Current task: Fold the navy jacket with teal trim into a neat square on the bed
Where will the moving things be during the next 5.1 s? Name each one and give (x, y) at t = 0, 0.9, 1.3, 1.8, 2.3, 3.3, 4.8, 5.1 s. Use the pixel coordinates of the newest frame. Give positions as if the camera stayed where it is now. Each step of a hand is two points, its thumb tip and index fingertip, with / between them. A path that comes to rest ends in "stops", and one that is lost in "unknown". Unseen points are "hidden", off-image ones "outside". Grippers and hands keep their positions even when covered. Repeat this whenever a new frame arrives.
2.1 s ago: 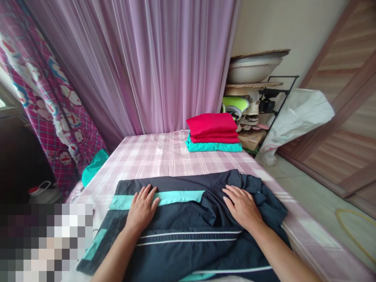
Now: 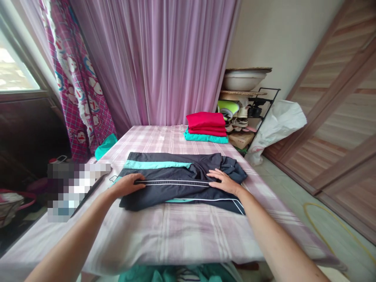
left hand: (144, 184)/(145, 181) (127, 137)/(126, 136) (143, 153)/(145, 149) (126, 202)/(137, 190) (122, 202)/(136, 200) (129, 154)/(128, 154) (164, 152)/(162, 155) (166, 150)/(164, 153)
right hand: (209, 183)/(205, 176) (210, 159)/(213, 162) (210, 159)/(209, 152) (225, 206)/(208, 192) (228, 198)/(218, 199) (214, 162)/(216, 164) (197, 166)/(194, 166) (191, 171)/(186, 168)

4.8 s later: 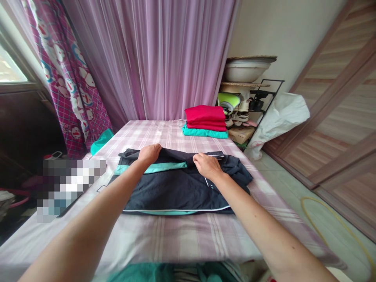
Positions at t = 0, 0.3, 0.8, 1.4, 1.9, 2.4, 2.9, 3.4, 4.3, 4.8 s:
left hand: (161, 147)/(159, 150) (162, 146)/(161, 149) (163, 159)/(160, 160) (184, 175)/(188, 168) (189, 177)/(191, 176) (148, 172)/(153, 165) (147, 155)/(155, 149) (138, 146)/(137, 143) (150, 185)/(151, 187) (150, 174)/(145, 172)
right hand: (195, 162)/(192, 161) (189, 167)/(184, 164) (199, 180)/(197, 180) (216, 158)/(220, 155) (214, 160)/(215, 160) (209, 163)/(207, 163) (213, 165)/(207, 164) (216, 158)/(210, 157) (201, 162)/(195, 163) (198, 169)/(193, 165)

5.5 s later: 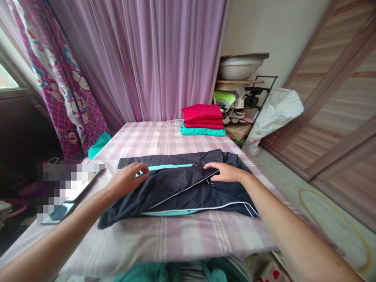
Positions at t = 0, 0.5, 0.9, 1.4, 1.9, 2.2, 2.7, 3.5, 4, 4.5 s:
right hand: (212, 178)/(202, 170) (209, 163)/(206, 165) (205, 148)/(207, 153) (210, 155)/(208, 154) (208, 152)/(208, 152) (208, 146)/(209, 147) (213, 156)/(211, 158) (218, 159)/(218, 163) (215, 160)/(216, 163) (217, 157)/(216, 160)

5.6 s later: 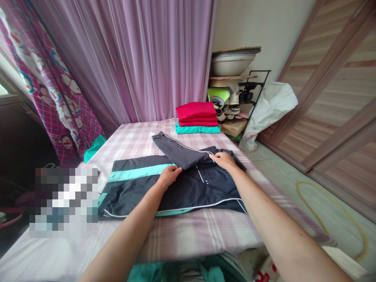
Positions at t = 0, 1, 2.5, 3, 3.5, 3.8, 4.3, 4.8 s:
left hand: (184, 169)/(179, 175) (157, 160)/(164, 152) (118, 181)/(132, 169) (184, 184)/(180, 177) (194, 186)/(191, 185) (166, 167)/(164, 161) (143, 169)/(142, 163) (142, 171)/(138, 164)
right hand: (210, 155)/(212, 161) (185, 170)/(182, 172) (205, 150)/(208, 156) (205, 155)/(205, 157) (208, 151)/(209, 150) (185, 154)/(183, 148) (195, 162)/(196, 155) (198, 162)/(199, 156)

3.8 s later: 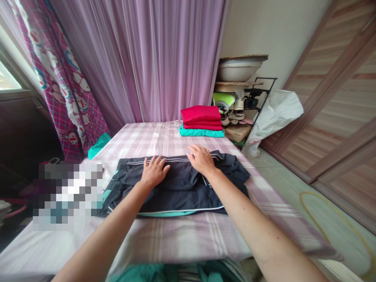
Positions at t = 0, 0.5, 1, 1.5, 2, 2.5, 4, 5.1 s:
left hand: (170, 167)/(168, 162) (147, 168)/(146, 162) (146, 170)/(142, 162) (144, 169)/(144, 165) stops
right hand: (189, 155)/(188, 149) (198, 164)/(200, 157) (201, 164)/(203, 159) (201, 164)/(203, 159) (202, 165)/(203, 159) (202, 165)/(203, 159) (205, 168)/(205, 162) (206, 169)/(205, 163)

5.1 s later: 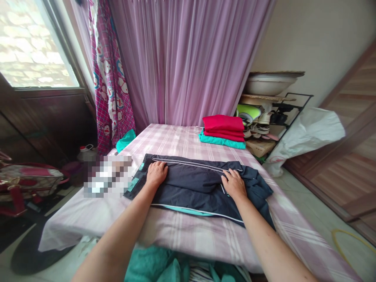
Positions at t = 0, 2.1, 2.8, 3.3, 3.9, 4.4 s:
navy jacket with teal trim: (194, 188) (192, 188) (192, 187) (197, 186) (213, 187) (217, 189)

